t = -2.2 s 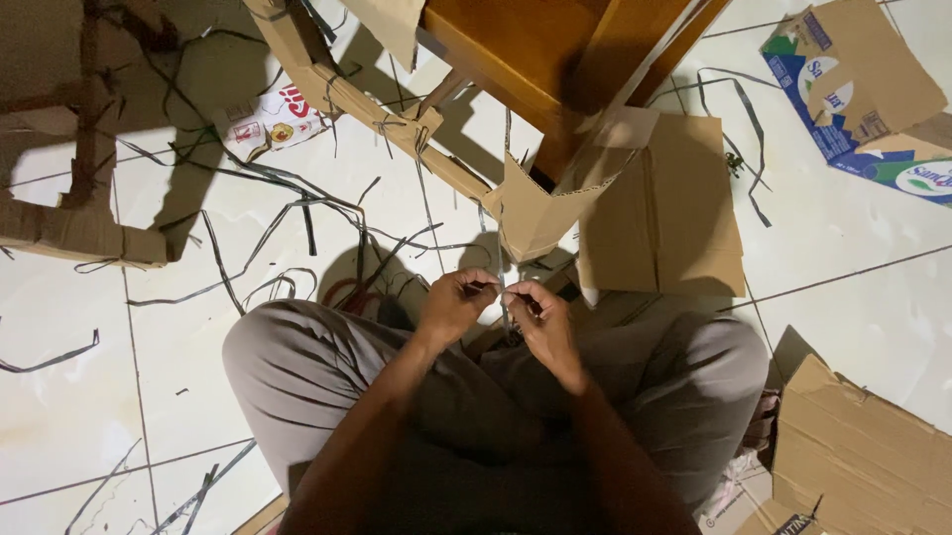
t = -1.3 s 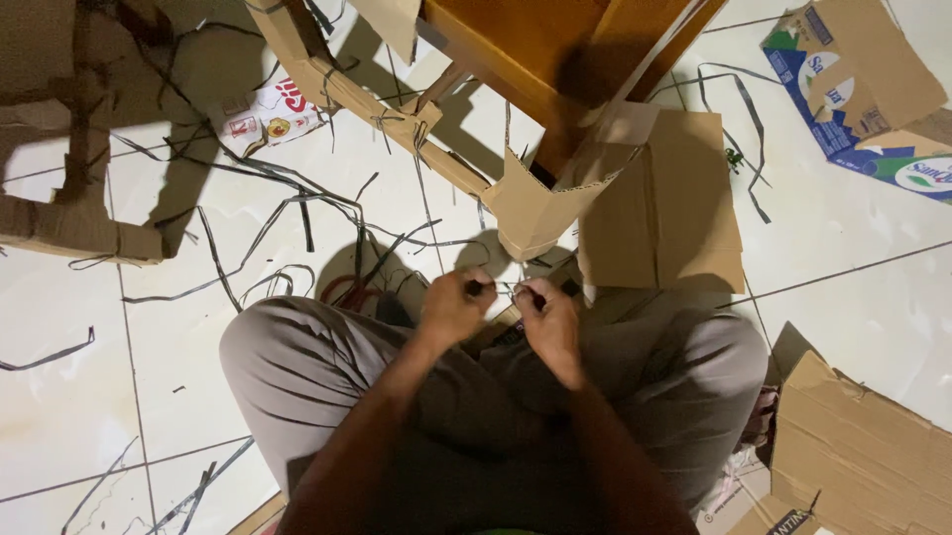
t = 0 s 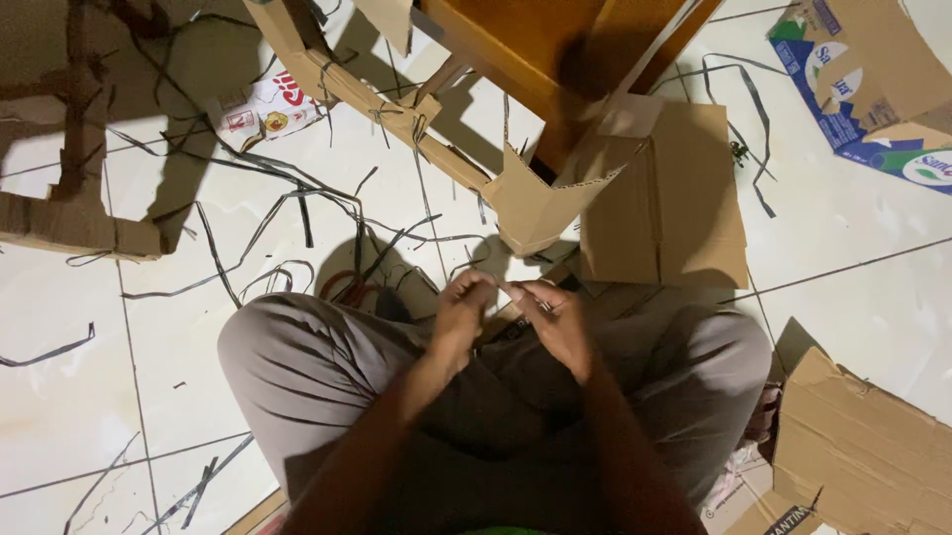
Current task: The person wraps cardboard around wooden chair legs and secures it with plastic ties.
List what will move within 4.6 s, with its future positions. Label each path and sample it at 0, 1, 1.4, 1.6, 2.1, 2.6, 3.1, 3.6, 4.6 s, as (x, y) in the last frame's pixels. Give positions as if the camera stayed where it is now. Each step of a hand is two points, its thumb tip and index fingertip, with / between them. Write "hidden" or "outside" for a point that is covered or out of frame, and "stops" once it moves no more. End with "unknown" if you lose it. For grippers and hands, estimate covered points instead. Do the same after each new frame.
folded brown cardboard sleeve: (537, 205) (532, 172) (536, 174) (532, 172) (522, 172) (528, 170) (523, 185) (532, 178) (534, 178)
thin black plastic tie: (500, 285) (536, 282) (570, 278) (605, 177) (549, 184) (548, 181) (532, 189) (515, 194) (543, 205)
left hand: (491, 283)/(494, 284) (578, 166)/(516, 114) (573, 166)/(555, 130) (567, 166)/(549, 132) (562, 176)/(516, 117) (534, 196)/(510, 118) (497, 153)/(503, 143) (504, 195)/(509, 209) (541, 211)/(542, 224)
right hand: (511, 296)/(506, 291) (533, 271)/(528, 271) (588, 243)/(574, 265) (599, 176)/(577, 196) (521, 189)/(529, 139) (509, 192)/(524, 160) (509, 199)/(522, 153) (513, 179)/(550, 167) (559, 216)/(549, 216)

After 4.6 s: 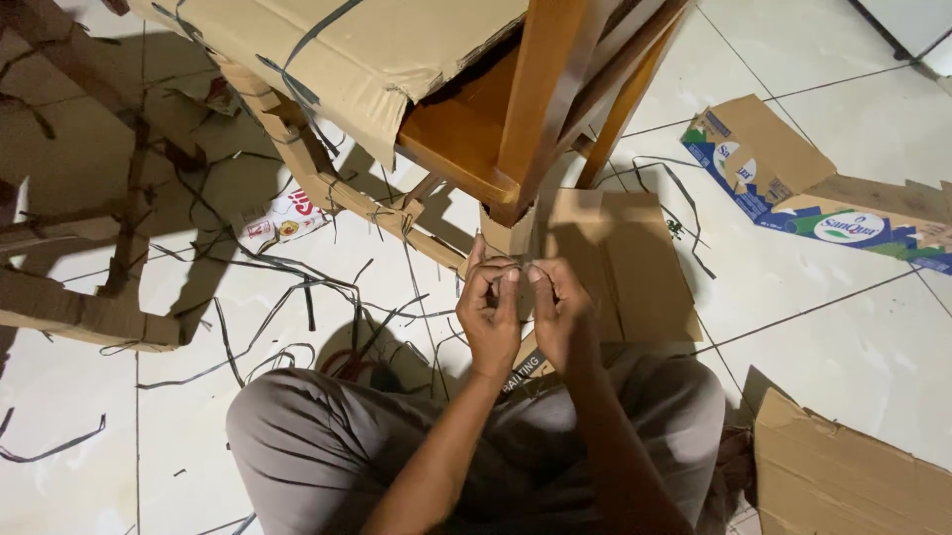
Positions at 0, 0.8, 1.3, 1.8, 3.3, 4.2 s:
thin black plastic tie: (518, 265) (505, 283) (491, 267) (496, 270) stops
left hand: (516, 269)/(519, 280) (509, 281)/(507, 279) (504, 287)/(502, 282) (507, 291)/(506, 289) (501, 277)/(499, 285) (493, 266)/(499, 277)
right hand: (533, 272)/(524, 273) (512, 301)/(503, 308) (496, 268)/(509, 279) (504, 277)/(510, 275) (506, 272)/(498, 270) (508, 271)/(517, 267)

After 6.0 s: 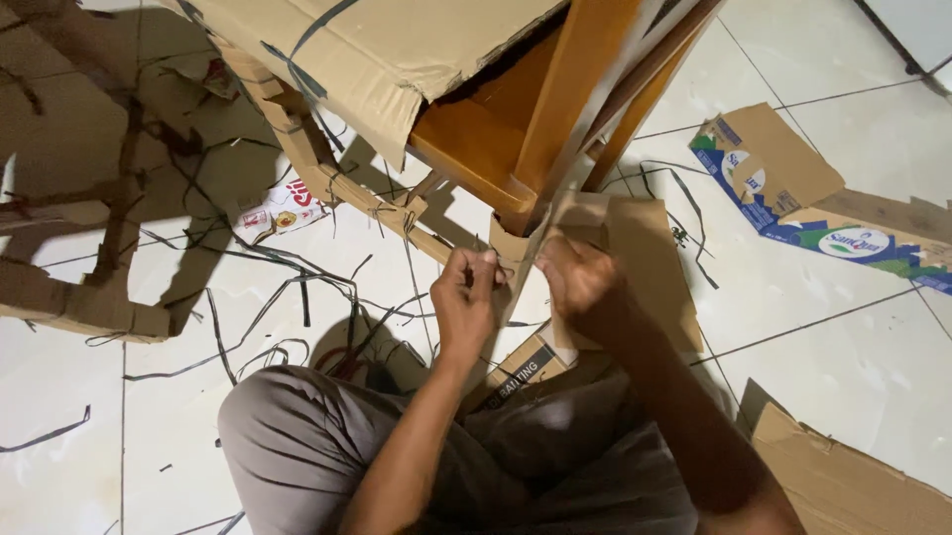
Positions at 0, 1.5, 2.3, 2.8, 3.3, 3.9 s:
thin black plastic tie: (515, 269) (509, 258) (511, 252) (514, 250) (508, 261) (515, 257)
left hand: (490, 259)/(496, 276) (493, 250)/(501, 264) (499, 245)/(499, 263) (497, 242)/(494, 259) (491, 249)/(499, 269) (509, 256)/(516, 269)
right hand: (542, 266)/(553, 270) (530, 256)/(524, 261) (531, 254)/(522, 256) (538, 252)/(526, 257) (522, 269)/(512, 250) (525, 274)/(511, 263)

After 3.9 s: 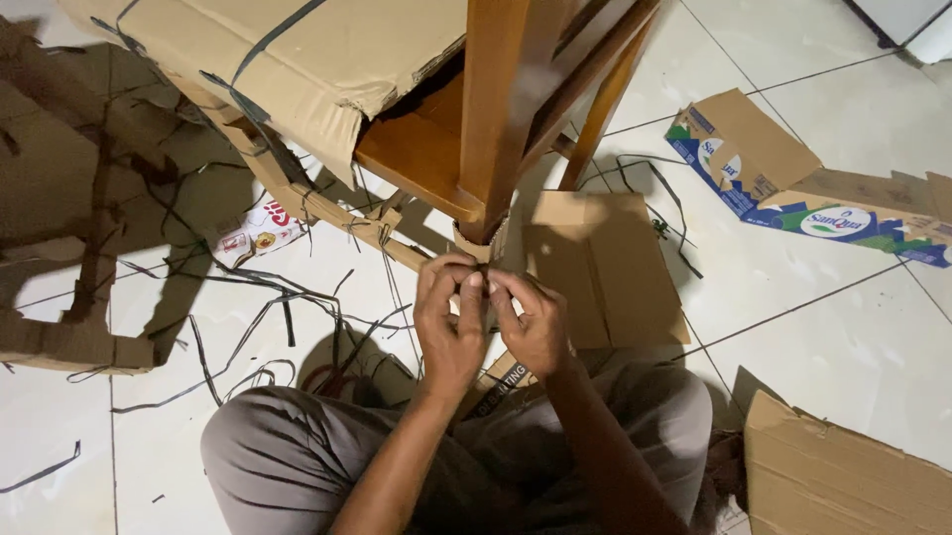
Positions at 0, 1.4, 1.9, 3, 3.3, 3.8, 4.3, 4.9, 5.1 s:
left hand: (475, 272)/(484, 285) (477, 275)/(484, 271) (476, 276)/(483, 273) (470, 278)/(475, 273) (473, 275)/(478, 271) (467, 267)/(470, 265) stops
right hand: (497, 287)/(482, 278) (495, 281)/(488, 276) (492, 281)/(494, 275) (486, 288)/(484, 278) (487, 286)/(484, 276) (496, 290)/(496, 287) (495, 300)/(496, 300) (487, 298)/(486, 314) (491, 306)/(489, 314)

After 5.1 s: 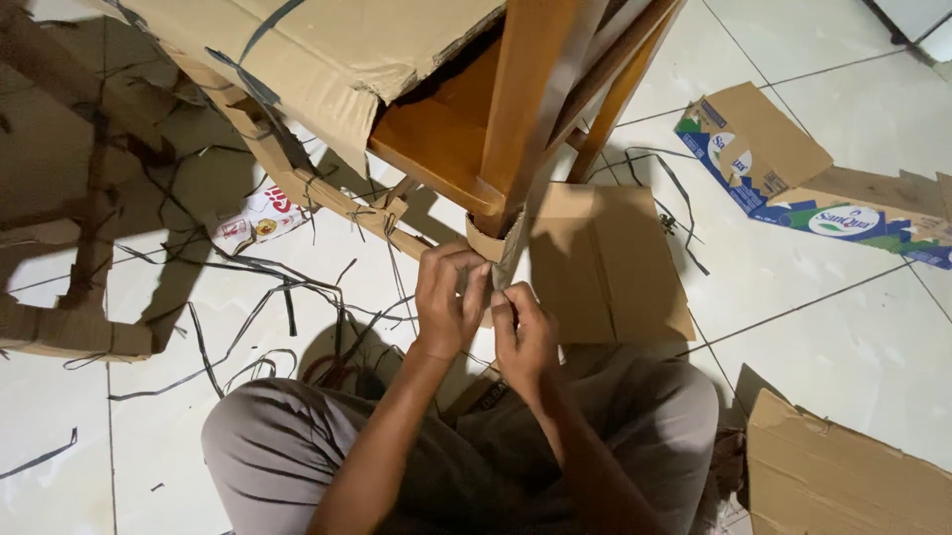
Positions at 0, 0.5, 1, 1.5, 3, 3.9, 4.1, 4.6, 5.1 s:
folded brown cardboard sleeve: (495, 254) (485, 273) (489, 274) (483, 276) (484, 272) (481, 267) (481, 269) stops
thin black plastic tie: hidden hidden hidden hidden (491, 365) (549, 341) (548, 328) (509, 315) (506, 312)
left hand: (482, 264)/(477, 260) (478, 327)/(454, 290) (505, 329)/(472, 291) (513, 310)/(497, 277) (519, 310)/(508, 279) (515, 303)/(507, 283) (516, 305)/(507, 283) (507, 322)/(501, 290) (487, 292)/(489, 279)
right hand: (499, 300)/(496, 309) (492, 325)/(514, 282) (497, 324)/(502, 283) (487, 312)/(498, 299) (488, 372)/(488, 364) (558, 341)/(557, 339) (556, 309)/(557, 313) (511, 291)/(510, 292) (508, 294)/(507, 301)

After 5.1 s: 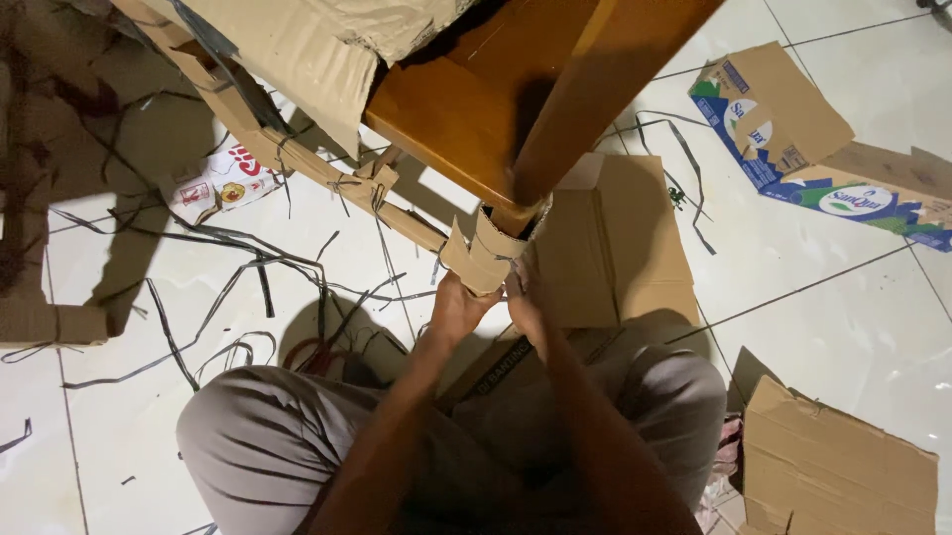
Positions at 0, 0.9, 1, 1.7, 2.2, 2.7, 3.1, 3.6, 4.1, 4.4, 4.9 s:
thin black plastic tie: (503, 296) (487, 302) (485, 301) (484, 306) (486, 305) (489, 307) (484, 307) (481, 311) (476, 313) (469, 308) (478, 316)
left hand: (483, 274)/(485, 260) (476, 308)/(469, 295) (473, 302)/(469, 298) (464, 300)/(467, 294) (458, 305)/(464, 302) (475, 312)/(479, 306) (477, 312)/(481, 307) (474, 316)/(477, 309) (472, 320)/(476, 313) (469, 324)/(476, 322) (480, 336)/(479, 328)
right hand: (505, 277)/(504, 284) (515, 258)/(503, 256) (511, 270)/(516, 247) (507, 282)/(507, 290) (512, 285)/(507, 291) (502, 319)/(495, 310) (484, 340)/(479, 334) (472, 343)/(471, 343) (475, 316)/(474, 304) (469, 309)/(470, 301) (488, 307)/(482, 306)

